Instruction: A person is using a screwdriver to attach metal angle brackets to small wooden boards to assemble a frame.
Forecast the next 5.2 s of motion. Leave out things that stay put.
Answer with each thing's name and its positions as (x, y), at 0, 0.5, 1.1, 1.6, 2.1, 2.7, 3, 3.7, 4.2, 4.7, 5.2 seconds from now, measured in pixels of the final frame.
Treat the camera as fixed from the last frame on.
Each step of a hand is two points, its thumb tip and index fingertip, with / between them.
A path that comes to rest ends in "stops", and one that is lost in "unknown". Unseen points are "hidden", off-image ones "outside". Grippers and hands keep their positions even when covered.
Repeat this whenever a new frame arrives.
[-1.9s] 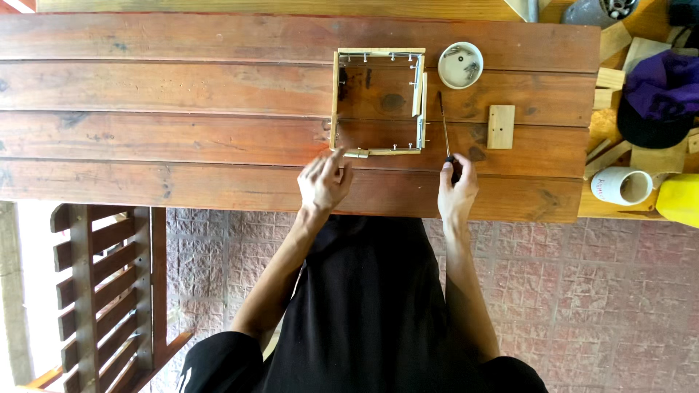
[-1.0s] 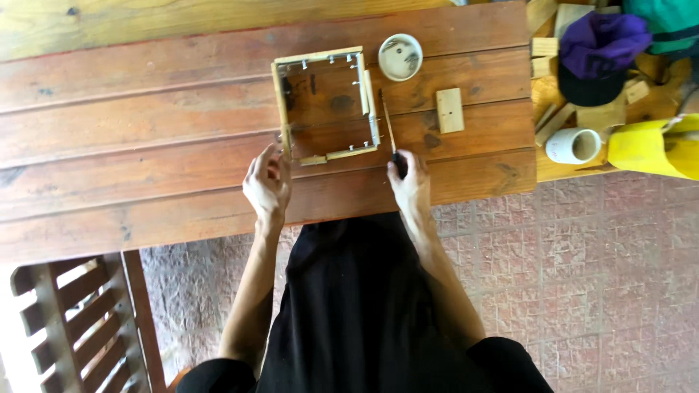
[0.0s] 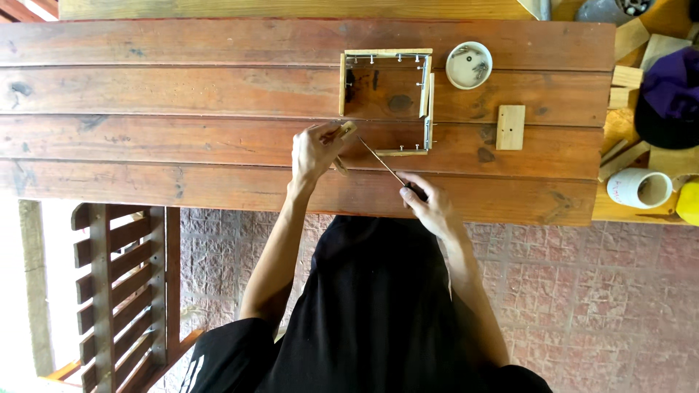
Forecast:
screwdriver with black and green handle: (395, 175) (388, 176) (381, 180) stops
right hand: (404, 190)/(399, 176) (394, 186)/(390, 175) (383, 196)/(382, 180) (386, 181)/(380, 183) (384, 179)/(379, 183) (382, 182)/(376, 178) (380, 194)/(373, 170) (382, 181)/(374, 186) (381, 177)/(370, 158) (377, 183)/(380, 196) (379, 190)/(375, 173)

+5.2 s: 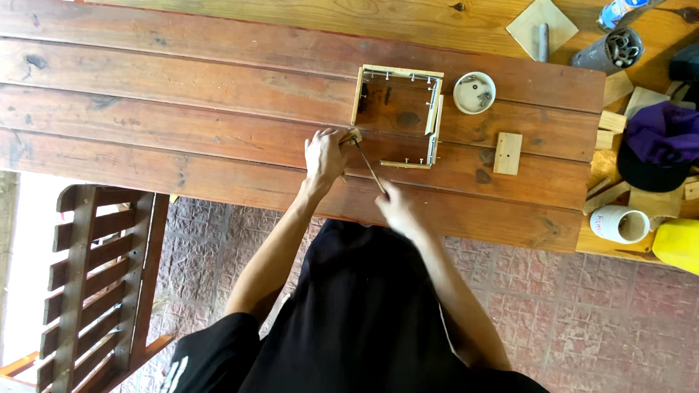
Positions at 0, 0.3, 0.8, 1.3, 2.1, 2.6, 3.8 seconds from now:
right hand: (380, 198)/(377, 182) (375, 190)/(371, 189) (381, 188)/(375, 170) (385, 186)/(380, 197) (372, 198)/(379, 196) (379, 194)/(382, 182) (374, 184)/(374, 189)

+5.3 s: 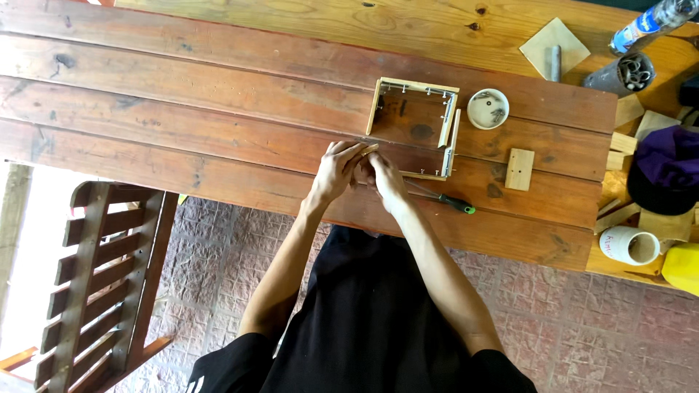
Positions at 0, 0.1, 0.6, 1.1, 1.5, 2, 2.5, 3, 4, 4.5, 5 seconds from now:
screwdriver with black and green handle: (439, 196) (439, 196) (439, 196) (440, 195) (417, 202) (409, 200) (409, 201) (417, 198) (418, 192) (425, 192) (448, 195)
right hand: (369, 152)/(360, 165) (372, 153)/(364, 163) (373, 152)/(373, 151) (444, 212)/(454, 196) (419, 216)/(422, 207) (413, 214)/(408, 211) (411, 214)/(402, 212) (416, 204)/(405, 209) (410, 192)/(397, 226) (404, 210)/(405, 192) (441, 215)/(442, 202)

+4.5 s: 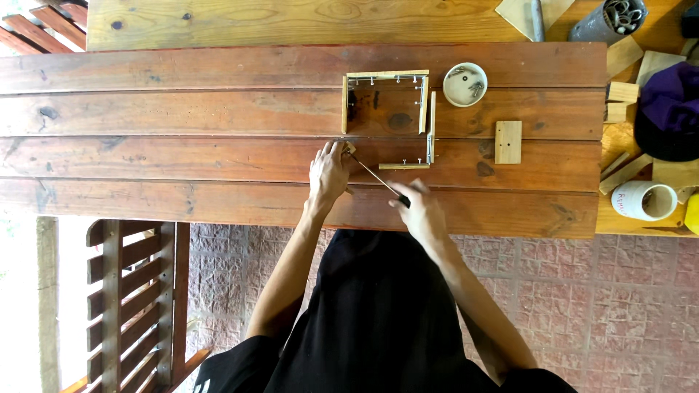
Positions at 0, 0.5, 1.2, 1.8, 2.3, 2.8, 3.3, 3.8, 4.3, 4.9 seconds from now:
screwdriver with black and green handle: (394, 193) (422, 191) (430, 187) (430, 187) (430, 187) (430, 187) (429, 191) (394, 200) (399, 204) (388, 208)
right hand: (391, 206)/(389, 188) (431, 204)/(431, 191) (345, 149)/(352, 156) (354, 153)/(351, 151) (389, 139)/(386, 134) (390, 138)/(389, 132) (445, 200)/(447, 188) (394, 210)/(393, 206) (393, 211)/(389, 218) (383, 210)/(376, 221)

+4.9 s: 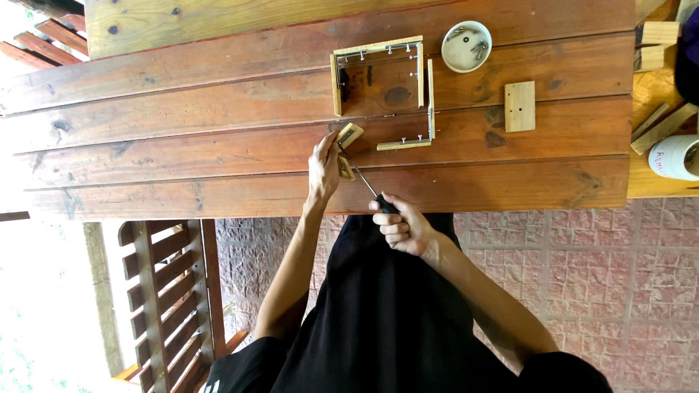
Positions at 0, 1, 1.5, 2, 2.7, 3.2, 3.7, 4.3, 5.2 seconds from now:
screwdriver with black and green handle: (376, 196) (367, 193) (369, 195) (368, 194) (375, 187) (380, 191) (381, 188) (388, 178) (387, 179)
right hand: (384, 194)/(377, 206) (375, 192)/(371, 206) (378, 193)/(373, 207) (377, 193)/(373, 206) (368, 189)/(385, 188) (387, 181)/(381, 179) (381, 185)/(381, 173) (392, 189)/(388, 185) (386, 184)/(386, 176)

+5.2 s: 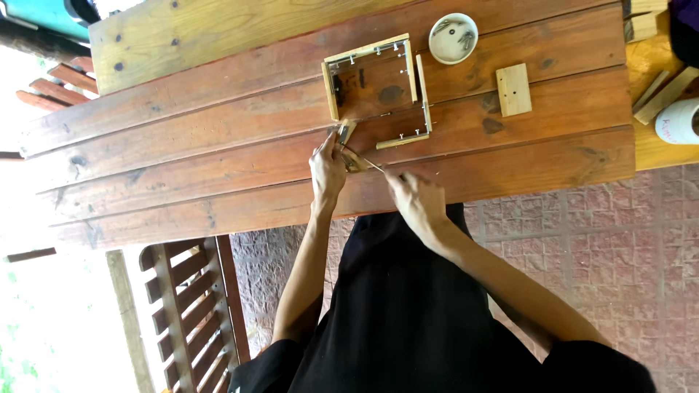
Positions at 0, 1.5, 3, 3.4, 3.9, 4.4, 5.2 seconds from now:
screwdriver with black and green handle: (386, 174) (386, 182) (383, 179) (388, 189) stops
left hand: (335, 149)/(336, 134) (340, 137)/(340, 141) stops

